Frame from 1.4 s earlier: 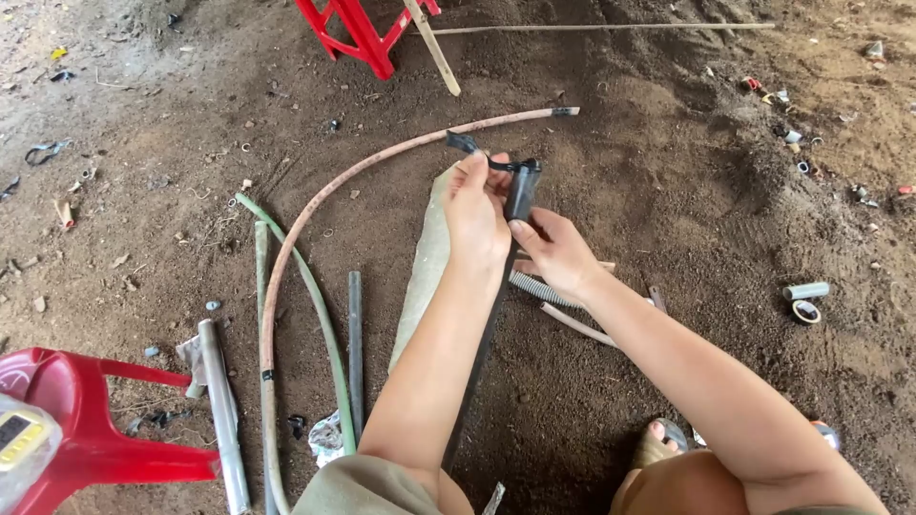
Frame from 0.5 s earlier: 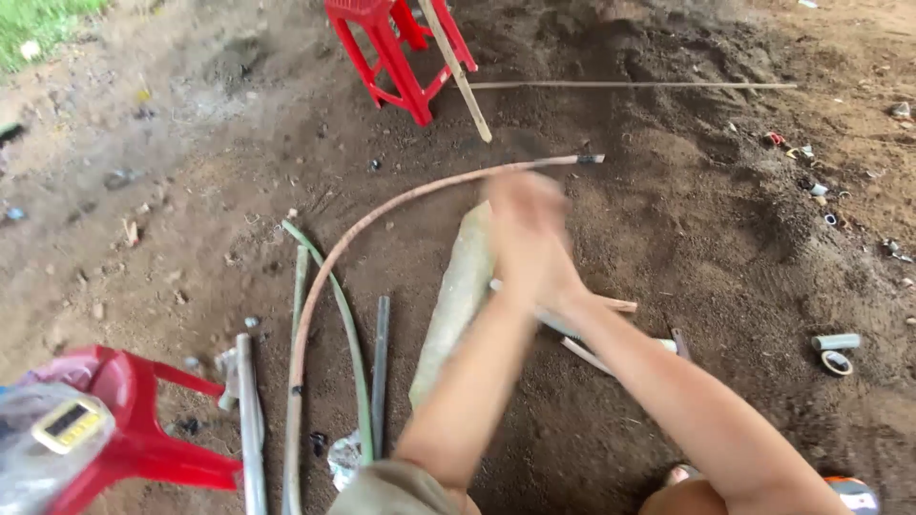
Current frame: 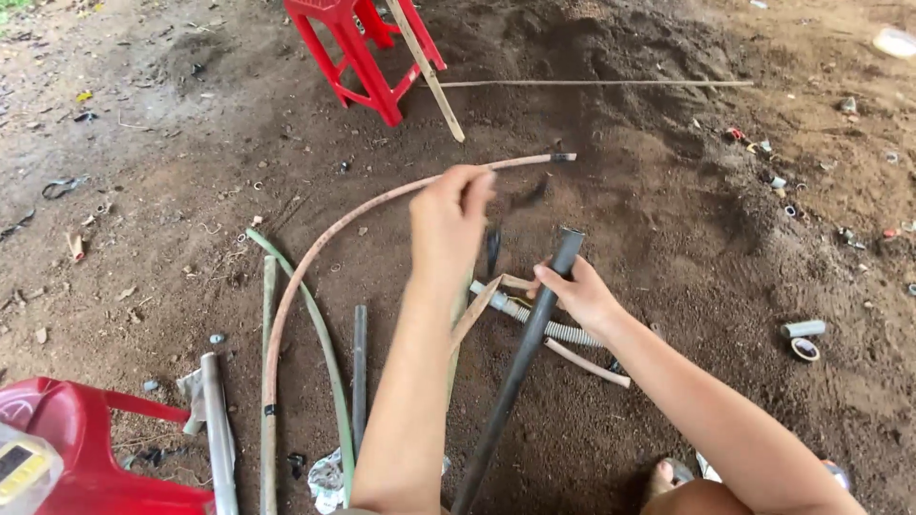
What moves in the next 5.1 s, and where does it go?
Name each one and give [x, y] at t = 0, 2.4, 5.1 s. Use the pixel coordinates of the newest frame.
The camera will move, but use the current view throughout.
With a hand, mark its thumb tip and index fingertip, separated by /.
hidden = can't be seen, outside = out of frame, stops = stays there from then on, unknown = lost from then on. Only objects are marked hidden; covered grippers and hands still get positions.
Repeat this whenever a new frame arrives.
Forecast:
dark gray plastic pipe: [518, 365] [298, 410] [370, 414]
kinked flattened pink hose: [498, 282] [498, 282] [459, 239]
left hand: [486, 177]/[492, 175] [345, 456]/[322, 471] [452, 376]/[465, 388]
right hand: [534, 266]/[538, 271] [706, 477]/[721, 474] unknown

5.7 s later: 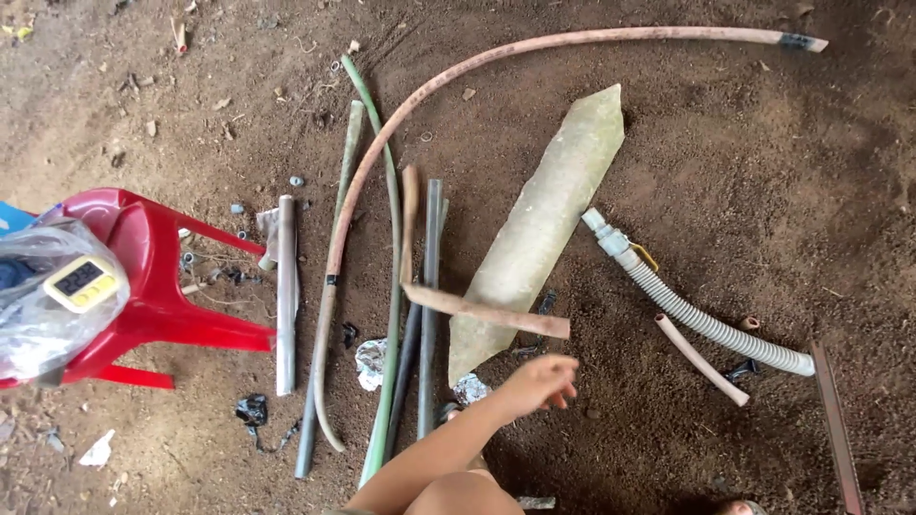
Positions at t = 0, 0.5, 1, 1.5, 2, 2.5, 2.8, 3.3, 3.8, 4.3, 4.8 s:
thin hand saw: hidden hidden [798, 428] [887, 364] [575, 251] [512, 245] [505, 243] stops
kinked flattened pink hose: [414, 292] [411, 300] [408, 313] [427, 336] [418, 346] stops
left hand: [568, 366]/[572, 362] [448, 322]/[454, 291] [468, 294]/[462, 266] [475, 324]/[463, 294] [486, 300]/[466, 264] [509, 310]/[474, 265] stops

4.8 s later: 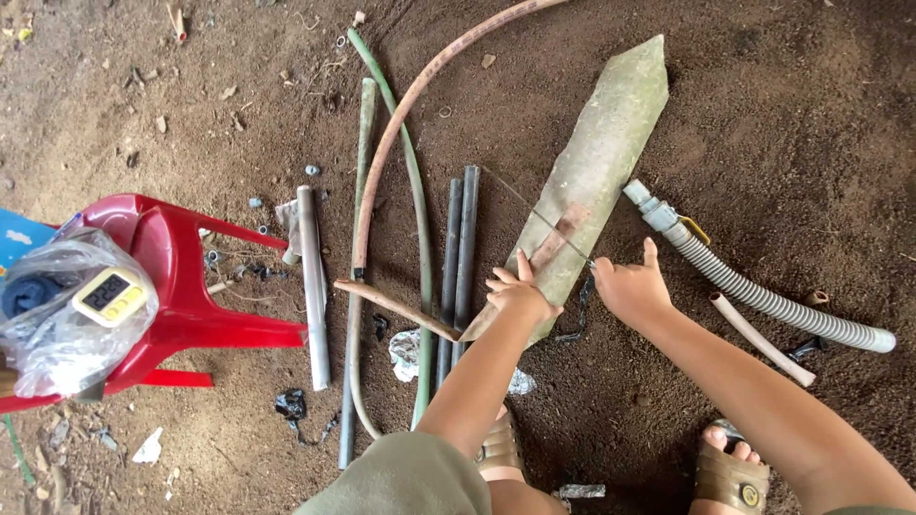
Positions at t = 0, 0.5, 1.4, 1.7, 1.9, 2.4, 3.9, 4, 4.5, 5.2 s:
thin hand saw: [551, 226] [546, 225] [560, 241] [581, 257] [576, 254] [548, 231] [572, 252] [580, 257] [568, 251] [584, 266]
left hand: [561, 308]/[515, 251] [560, 308]/[513, 251] [558, 307]/[512, 252] [559, 307]/[512, 251] [559, 306]/[512, 250] [560, 307]/[512, 252] [561, 304]/[510, 250] [562, 304]/[512, 250] [556, 302]/[504, 250] [538, 294]/[523, 278]
right hand: [602, 274]/[611, 276] [603, 275]/[607, 279] [642, 303]/[629, 298] [664, 322]/[652, 319] [656, 320]/[642, 316] [629, 288]/[615, 282] [656, 322]/[641, 309] [662, 328]/[650, 317] [650, 311]/[639, 297] [647, 325]/[649, 324]

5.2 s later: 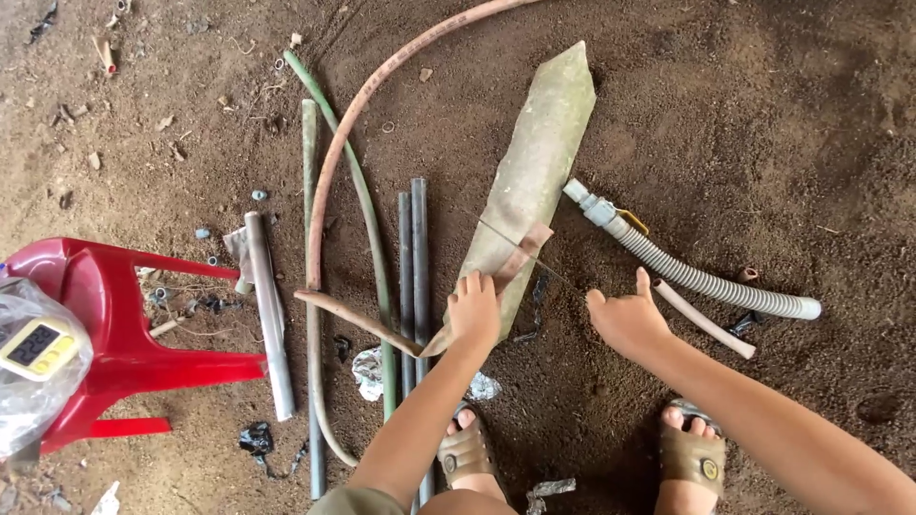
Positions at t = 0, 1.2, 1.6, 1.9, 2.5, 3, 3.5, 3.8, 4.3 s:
thin hand saw: [541, 263] [506, 244] [505, 244] [510, 243] [539, 267] [552, 278] [510, 247] [522, 248] [547, 271]
left hand: [503, 295]/[487, 281] [506, 289]/[496, 258] stops
right hand: [605, 313]/[608, 313] [561, 291]/[569, 294] [564, 290]/[567, 293] [574, 295]/[572, 297] [614, 326]/[605, 320] [618, 332]/[617, 330] [580, 290]/[569, 284] [597, 309]/[589, 302] [612, 332]/[613, 333]

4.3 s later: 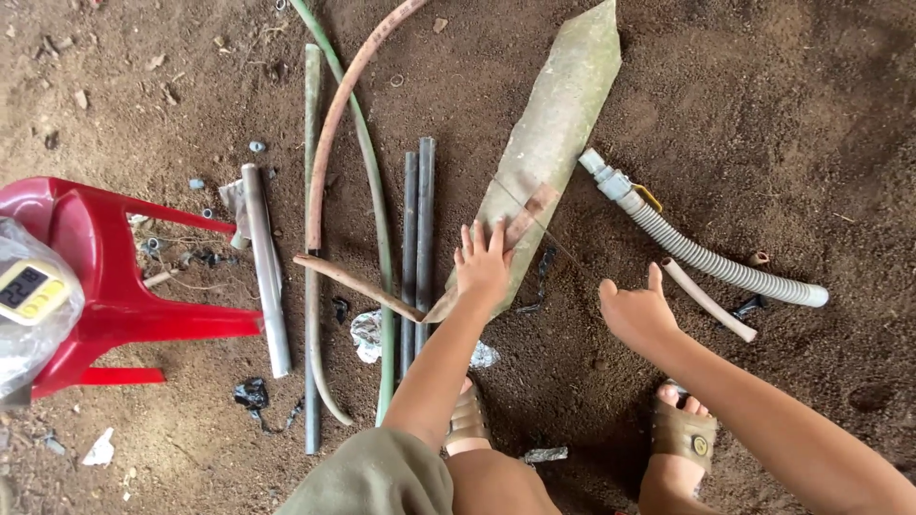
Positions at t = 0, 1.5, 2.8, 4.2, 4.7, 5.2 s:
thin hand saw: [552, 240] [522, 213] [521, 215] [531, 225] [556, 255] [514, 211]
right hand: [615, 305]/[616, 306] [585, 274]/[581, 265] [584, 274]/[579, 263] [590, 287]/[587, 276] [614, 317]/[615, 315] [576, 267]/[576, 263]

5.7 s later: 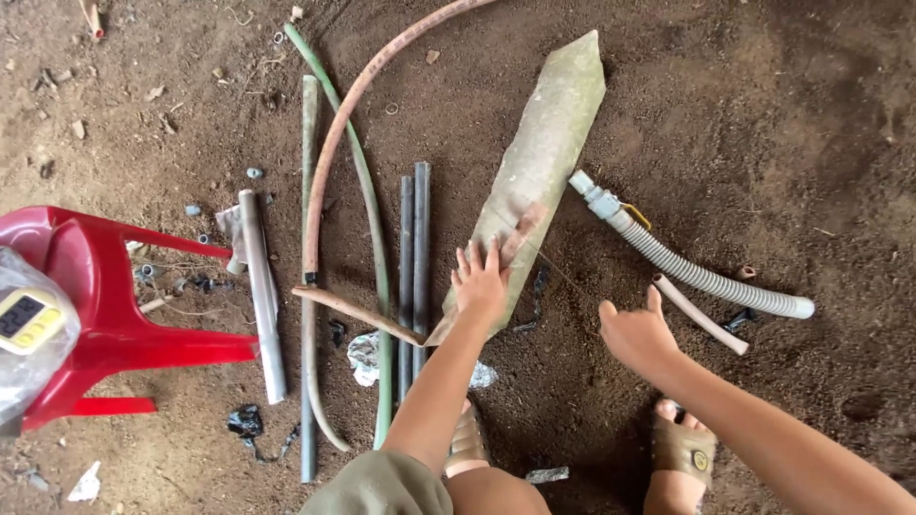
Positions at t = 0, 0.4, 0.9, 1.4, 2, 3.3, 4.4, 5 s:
thin hand saw: [555, 267] [544, 262] [512, 232] [570, 280] [515, 237] [512, 231] [507, 225] [576, 280]
right hand: [614, 328]/[617, 315] [601, 317]/[605, 314] [578, 283]/[571, 275] [634, 340]/[628, 337] [580, 284]/[572, 276] [577, 286]/[568, 274] [569, 277]/[563, 270] [641, 344]/[645, 344]

